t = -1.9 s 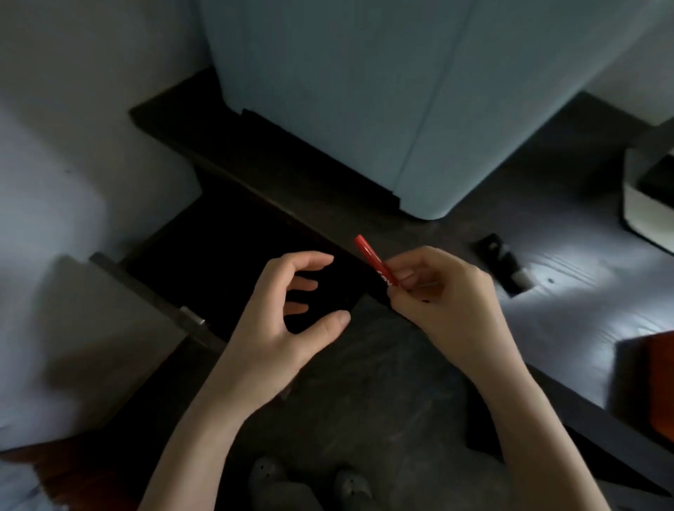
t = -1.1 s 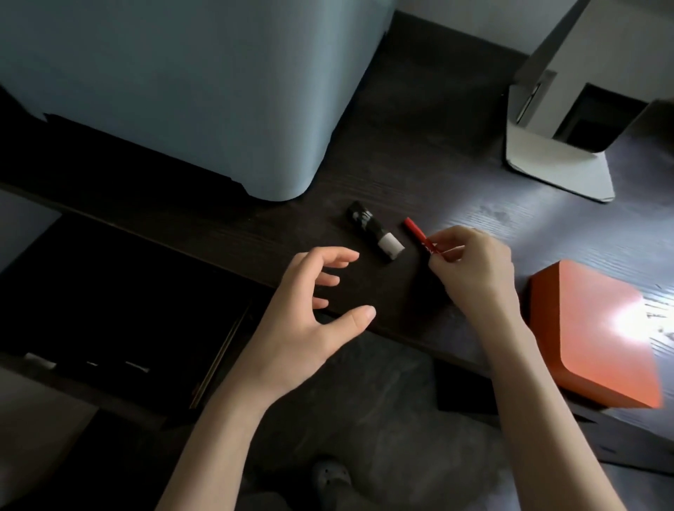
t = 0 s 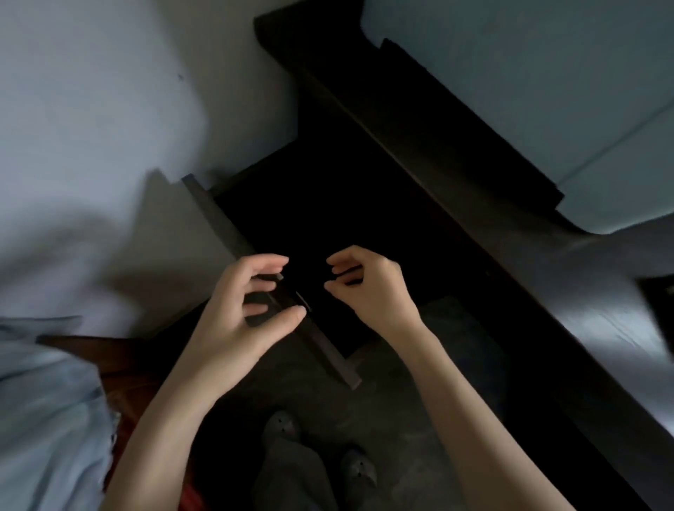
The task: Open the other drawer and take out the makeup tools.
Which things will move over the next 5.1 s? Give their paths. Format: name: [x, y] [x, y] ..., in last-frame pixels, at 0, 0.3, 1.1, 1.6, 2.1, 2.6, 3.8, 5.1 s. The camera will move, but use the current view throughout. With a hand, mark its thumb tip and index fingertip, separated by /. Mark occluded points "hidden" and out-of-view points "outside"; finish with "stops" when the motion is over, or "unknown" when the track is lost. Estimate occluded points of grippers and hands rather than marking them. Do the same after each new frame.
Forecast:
black makeup brush with gold ferrule: hidden hidden hidden [413, 287] outside outside hidden hidden
dark wooden drawer: [311, 248] [311, 248] [311, 248] [311, 248] [311, 248] [311, 248] [311, 250] [359, 209]
left hand: [303, 315]/[296, 261] [279, 298]/[274, 251] [290, 294]/[287, 248] [429, 352]/[419, 275] outside/[662, 361] [631, 470]/[612, 372] [278, 314]/[251, 238] [375, 226]/[348, 190]
right hand: [326, 284]/[326, 260] [296, 288]/[297, 269] [307, 284]/[307, 272] [431, 323]/[432, 305] outside outside [295, 284]/[295, 250] [360, 236]/[379, 196]

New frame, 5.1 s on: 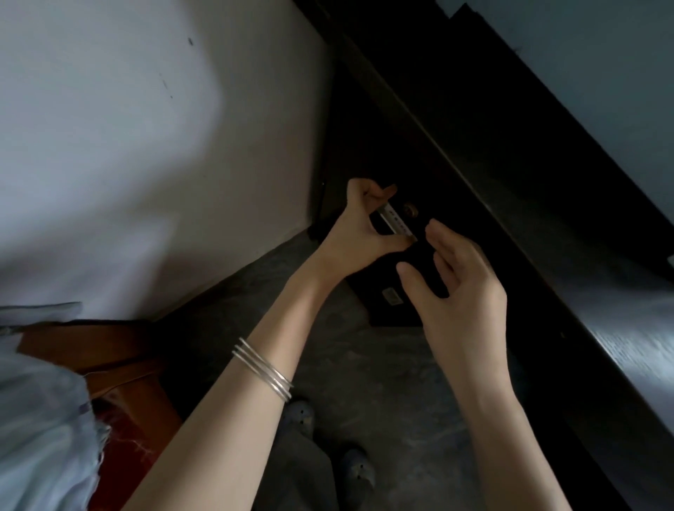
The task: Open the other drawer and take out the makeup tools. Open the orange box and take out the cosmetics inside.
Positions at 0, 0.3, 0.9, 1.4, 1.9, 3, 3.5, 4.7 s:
left hand: [413, 243]/[384, 196] [416, 275]/[412, 226] unknown
right hand: [399, 263]/[428, 215] [420, 279]/[455, 220] unknown

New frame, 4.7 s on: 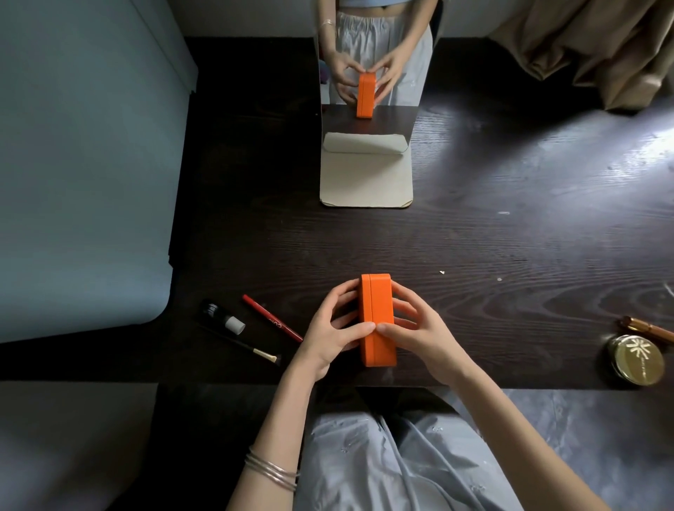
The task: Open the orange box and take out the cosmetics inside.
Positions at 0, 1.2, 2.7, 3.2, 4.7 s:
orange hinged tin box: [377, 319] [376, 317] [394, 317] stops
round jar with mirrored gold lid: hidden hidden [388, 298] [402, 301] [408, 300]
left hand: [376, 323]/[361, 279] [378, 336]/[364, 273] [388, 335]/[365, 292] [329, 322]/[321, 300] [382, 319]/[375, 283]
right hand: [377, 326]/[383, 279] [376, 328]/[383, 282] [395, 321]/[413, 295] [438, 321]/[431, 293] [395, 319]/[417, 267]

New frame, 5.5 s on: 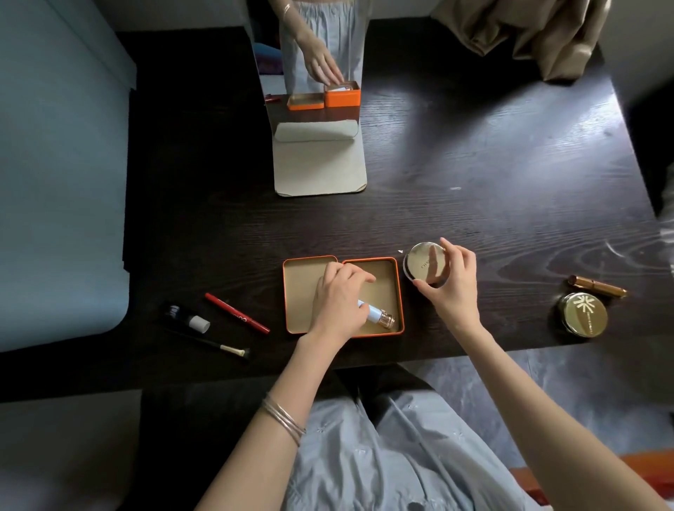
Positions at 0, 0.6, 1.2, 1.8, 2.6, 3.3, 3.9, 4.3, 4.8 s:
orange hinged tin box: [358, 296] [358, 296] [358, 296] [358, 296] [358, 296] [373, 294] [390, 293] [394, 297] [358, 288]
light blue lipstick tube: [376, 314] [360, 307] [463, 261] stops
left hand: [366, 299]/[373, 275] [325, 312]/[330, 289] [339, 306]/[343, 286] [333, 324]/[333, 303] [277, 300]/[274, 280] [298, 294]/[307, 276] [348, 291]/[346, 277] [365, 296]/[356, 278] [335, 289]/[325, 264]
right hand: [415, 283]/[440, 241] [360, 307]/[359, 294] [456, 254]/[464, 249] [436, 256]/[440, 251] [303, 290]/[300, 275] [332, 284]/[329, 264] [407, 280]/[408, 258] [413, 285]/[418, 272] [383, 282]/[385, 271]

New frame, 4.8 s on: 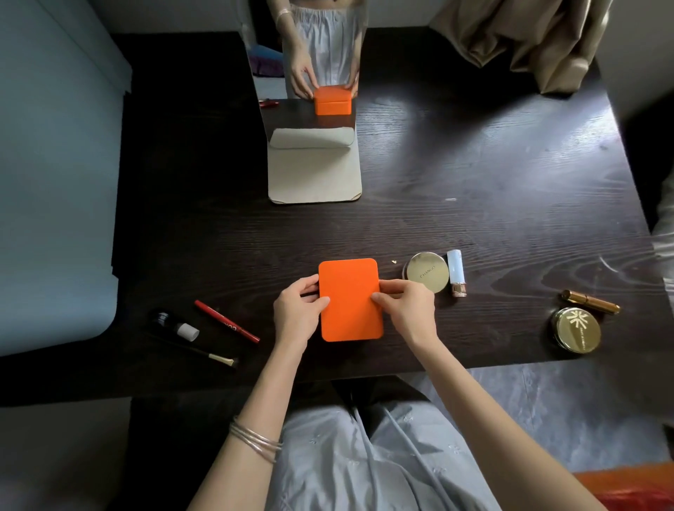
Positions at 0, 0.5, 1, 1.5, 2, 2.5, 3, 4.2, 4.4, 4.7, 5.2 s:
orange hinged tin box: [350, 299] [345, 298] [345, 298] [352, 254] [392, 191] [430, 98] [412, 97] [415, 75] [415, 71] [412, 45] [408, 24]
left hand: [326, 300]/[317, 274] [322, 309]/[304, 273] [324, 308]/[309, 279] [327, 269]/[312, 239] [360, 205]/[357, 178] [410, 110]/[402, 98] [403, 114]/[400, 112] [399, 125]/[396, 95] [401, 124]/[401, 93] [397, 99]/[396, 72] [404, 74]/[390, 50]
right hand: [375, 293]/[378, 282] [371, 291]/[375, 279] [371, 293]/[379, 282] [380, 269]/[375, 252] [424, 210]/[415, 193] [443, 113]/[444, 96] [432, 105]/[424, 87] [421, 132]/[425, 105] [423, 128]/[432, 101] [418, 103]/[427, 76] [412, 72]/[423, 45]

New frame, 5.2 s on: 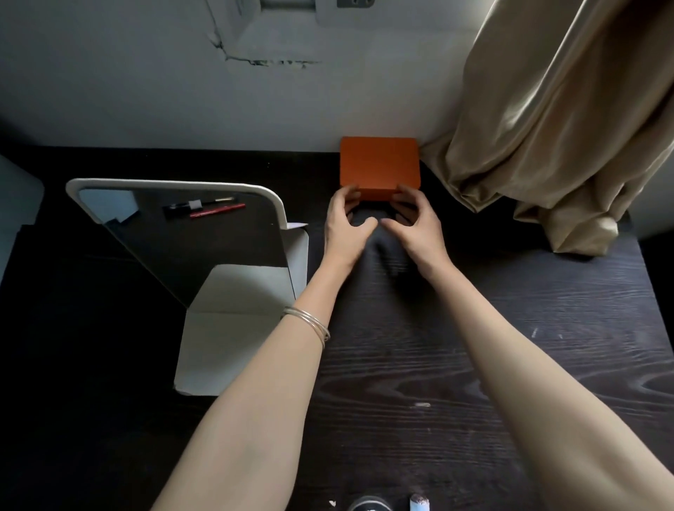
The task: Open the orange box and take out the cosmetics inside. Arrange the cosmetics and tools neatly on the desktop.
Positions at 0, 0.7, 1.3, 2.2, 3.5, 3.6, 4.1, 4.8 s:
left hand: [372, 223]/[357, 190] [323, 449]/[315, 388] outside outside outside outside outside outside
right hand: [382, 222]/[399, 188] [386, 425]/[399, 371] outside outside outside outside outside outside

